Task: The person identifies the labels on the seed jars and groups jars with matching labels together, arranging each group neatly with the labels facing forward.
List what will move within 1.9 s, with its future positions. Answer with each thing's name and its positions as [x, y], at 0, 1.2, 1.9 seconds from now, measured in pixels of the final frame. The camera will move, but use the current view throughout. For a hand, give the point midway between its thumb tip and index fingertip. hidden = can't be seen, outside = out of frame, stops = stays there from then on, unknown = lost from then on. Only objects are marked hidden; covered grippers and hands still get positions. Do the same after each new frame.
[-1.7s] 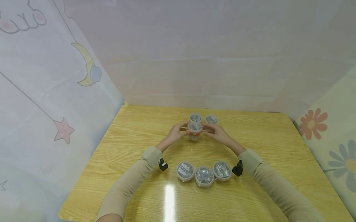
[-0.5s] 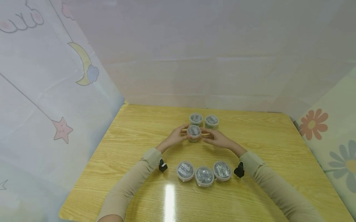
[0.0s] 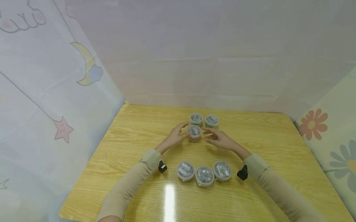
left hand: [193, 128] [202, 135] [205, 140]
right hand: [208, 135] [214, 139] [216, 142]

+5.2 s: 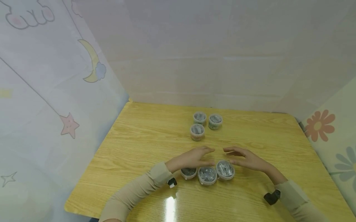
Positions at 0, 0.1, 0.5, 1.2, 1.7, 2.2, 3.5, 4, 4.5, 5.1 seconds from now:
seed jar with purple label: [225, 170] [225, 170] [225, 170] [225, 170] [225, 170] [225, 169] [221, 160] [218, 157] [215, 152] [211, 148]
left hand: [219, 158] [219, 158] [221, 161] [223, 164] [223, 167] [224, 169] [223, 159] [221, 156] [218, 152] [214, 148]
right hand: [232, 156] [232, 157] [233, 161] [233, 166] [233, 169] [231, 169] [227, 160] [224, 156] [221, 151] [217, 148]

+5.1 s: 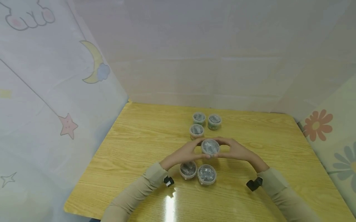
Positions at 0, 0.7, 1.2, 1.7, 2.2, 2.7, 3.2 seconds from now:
seed jar with purple label: [210, 148] [206, 142] [207, 139] [205, 137] [205, 137] [204, 137] [201, 136]
left hand: [213, 148] [208, 140] [207, 139] [205, 137] [204, 136] [204, 133] [200, 131]
right hand: [216, 147] [214, 140] [214, 138] [214, 137] [215, 137] [214, 136] [211, 134]

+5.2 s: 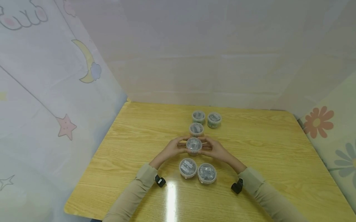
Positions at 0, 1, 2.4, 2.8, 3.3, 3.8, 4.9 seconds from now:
seed jar with red label: [188, 168] [188, 168] [188, 168] [188, 168] [188, 169] [187, 169] [190, 158]
left hand: [195, 145] [190, 143] [188, 160] [187, 165] [188, 169] [188, 169] [190, 157]
right hand: [202, 147] [205, 144] [200, 161] [198, 165] [196, 168] [195, 168] [197, 157]

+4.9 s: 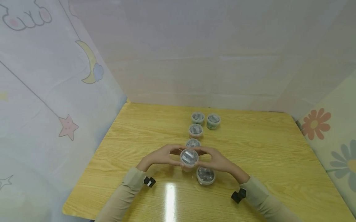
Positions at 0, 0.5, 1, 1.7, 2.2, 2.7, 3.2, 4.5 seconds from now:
seed jar with red label: [189, 159] [193, 155] [197, 152] [204, 149] [206, 146] [206, 142] [206, 139] [210, 135]
left hand: [190, 158] [193, 154] [198, 152] [205, 148] [206, 144] [207, 141] [207, 137] [206, 135]
right hand: [196, 158] [200, 154] [205, 151] [212, 149] [213, 144] [214, 141] [214, 138] [218, 134]

